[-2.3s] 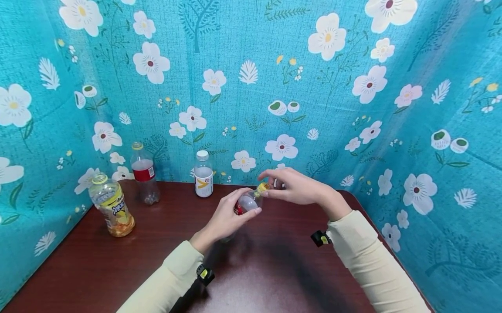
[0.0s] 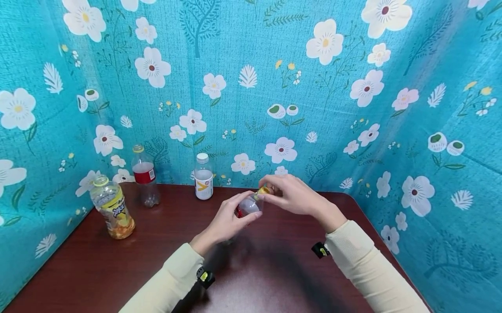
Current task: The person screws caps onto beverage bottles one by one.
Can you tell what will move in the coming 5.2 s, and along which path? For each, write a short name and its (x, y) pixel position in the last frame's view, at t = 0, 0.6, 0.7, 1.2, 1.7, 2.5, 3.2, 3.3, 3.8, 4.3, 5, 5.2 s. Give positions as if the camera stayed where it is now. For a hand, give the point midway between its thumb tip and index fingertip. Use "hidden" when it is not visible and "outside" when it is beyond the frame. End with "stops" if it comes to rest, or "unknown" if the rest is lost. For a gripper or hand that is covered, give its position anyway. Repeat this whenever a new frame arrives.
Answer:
clear cola bottle with red label: (244, 210) (241, 212) (241, 212) (241, 212) (241, 212) (207, 195) (183, 181) (184, 179) (183, 174) (183, 168) stops
yellow bottle cap: (264, 190) (259, 187) (258, 188) (258, 186) (255, 190) (209, 169) (181, 154) (180, 153) (179, 149) (180, 143) stops
left hand: (262, 203) (260, 202) (259, 202) (260, 200) (257, 201) (214, 181) (188, 165) (187, 163) (185, 157) (185, 151) (177, 146) (166, 144)
right hand: (263, 195) (260, 193) (260, 192) (259, 190) (263, 189) (274, 206) (265, 211) (264, 212) (256, 210) (250, 209) (240, 204) (237, 203)

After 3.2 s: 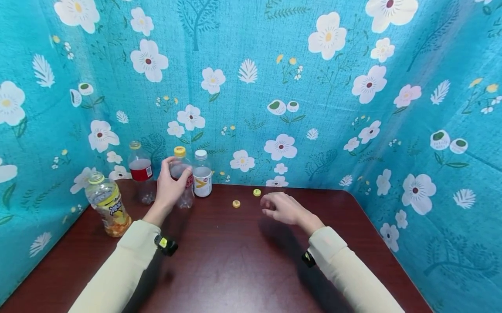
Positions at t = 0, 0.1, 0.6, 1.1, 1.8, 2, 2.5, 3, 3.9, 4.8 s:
clear cola bottle with red label: (182, 179) (182, 178) (181, 172) (181, 166) stops
yellow bottle cap: (180, 151) (178, 150) (177, 146) (178, 140) stops
clear cola bottle with red label: (142, 173) (142, 173) (142, 173) (142, 173) (142, 173) (142, 173) (142, 173) (144, 171) (169, 177) (186, 190)
left hand: (186, 162) (186, 160) (183, 154) (183, 148) (175, 143) (163, 141) (139, 148) (145, 151) (173, 160) (194, 175)
right hand: (265, 210) (264, 210) (255, 208) (250, 207) (239, 202) (237, 201) (234, 201) (234, 204) (238, 205) (240, 206)

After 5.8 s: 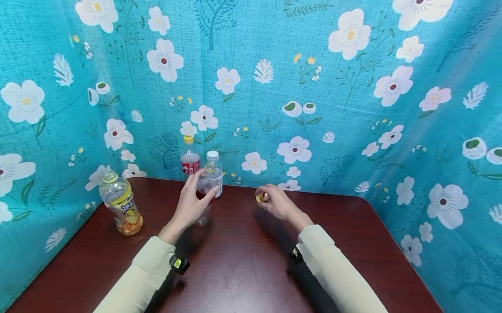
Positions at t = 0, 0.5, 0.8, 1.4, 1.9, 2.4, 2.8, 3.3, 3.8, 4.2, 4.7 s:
clear cola bottle with red label: (205, 193) (212, 194) (220, 198) (241, 203) (252, 207) (260, 212) stops
yellow bottle cap: (260, 198) (267, 195) (271, 192) (277, 187) (279, 185) (283, 187) stops
left hand: (215, 179) (224, 182) (234, 185) (256, 192) (267, 197) (278, 203) stops
right hand: (261, 201) (267, 197) (273, 193) (278, 189) (281, 188) (286, 190) stops

